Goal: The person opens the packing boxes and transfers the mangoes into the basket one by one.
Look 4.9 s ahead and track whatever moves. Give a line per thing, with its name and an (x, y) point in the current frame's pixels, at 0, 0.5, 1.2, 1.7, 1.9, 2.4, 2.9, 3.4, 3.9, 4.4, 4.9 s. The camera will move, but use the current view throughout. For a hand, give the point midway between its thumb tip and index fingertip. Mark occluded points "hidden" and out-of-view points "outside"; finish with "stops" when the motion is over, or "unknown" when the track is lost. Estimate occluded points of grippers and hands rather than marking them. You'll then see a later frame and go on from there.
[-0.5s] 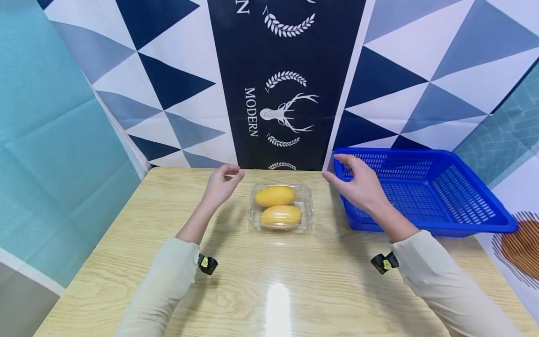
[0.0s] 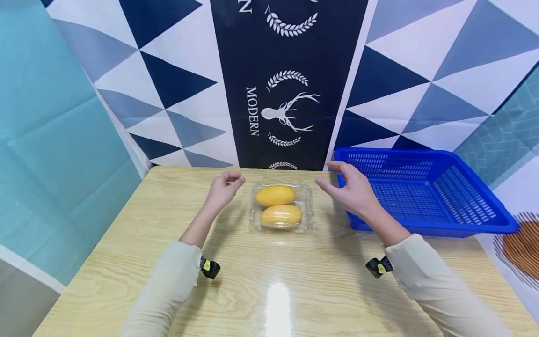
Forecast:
left hand: (251, 177) (252, 183) (256, 191) (257, 194) (258, 196) (260, 197) stops
right hand: (331, 171) (321, 178) (304, 192) (295, 199) (291, 201) (282, 205) (274, 209) (269, 212) stops

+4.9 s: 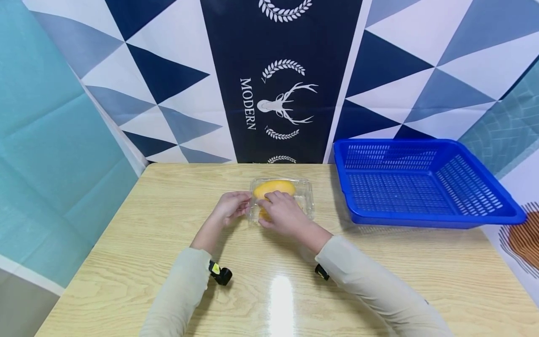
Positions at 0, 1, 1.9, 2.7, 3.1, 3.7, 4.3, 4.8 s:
right hand: (268, 211) (269, 210) (270, 209) (269, 212) (280, 209) (297, 206) (309, 207) (309, 211)

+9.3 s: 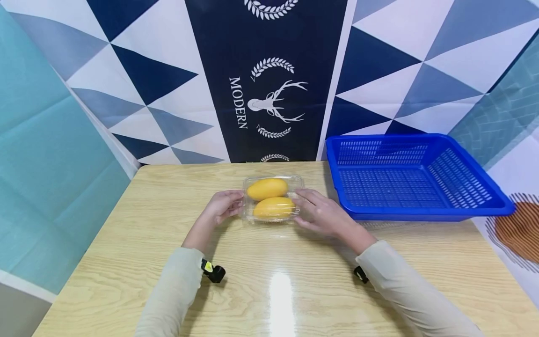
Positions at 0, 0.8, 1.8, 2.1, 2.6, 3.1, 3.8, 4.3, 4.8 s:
left hand: (253, 194) (249, 185) (247, 173) (248, 171) (249, 166) stops
right hand: (303, 210) (306, 198) (310, 173) (311, 167) (311, 162) stops

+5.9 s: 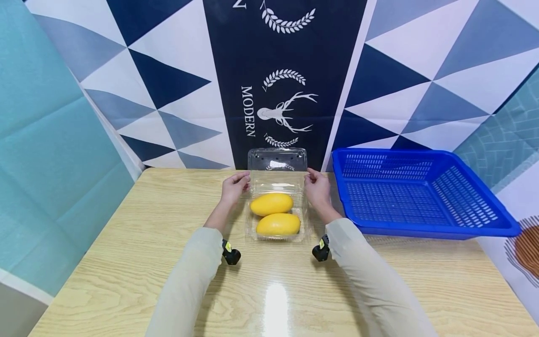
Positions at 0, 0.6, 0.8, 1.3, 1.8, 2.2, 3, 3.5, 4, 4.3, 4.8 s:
left hand: (257, 175) (257, 176) (258, 177) (258, 178) (258, 179) (258, 180) (258, 182) (259, 183) (258, 185) (256, 186) (255, 190)
right hand: (316, 172) (316, 174) (316, 176) (316, 178) (315, 179) stops

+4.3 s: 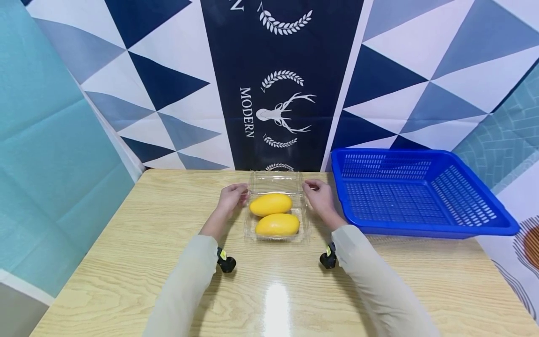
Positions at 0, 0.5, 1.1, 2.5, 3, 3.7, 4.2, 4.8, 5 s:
left hand: (255, 186) (254, 191) (256, 195) stops
right hand: (314, 183) (313, 182) (304, 182) (283, 193) (280, 195) (276, 198) stops

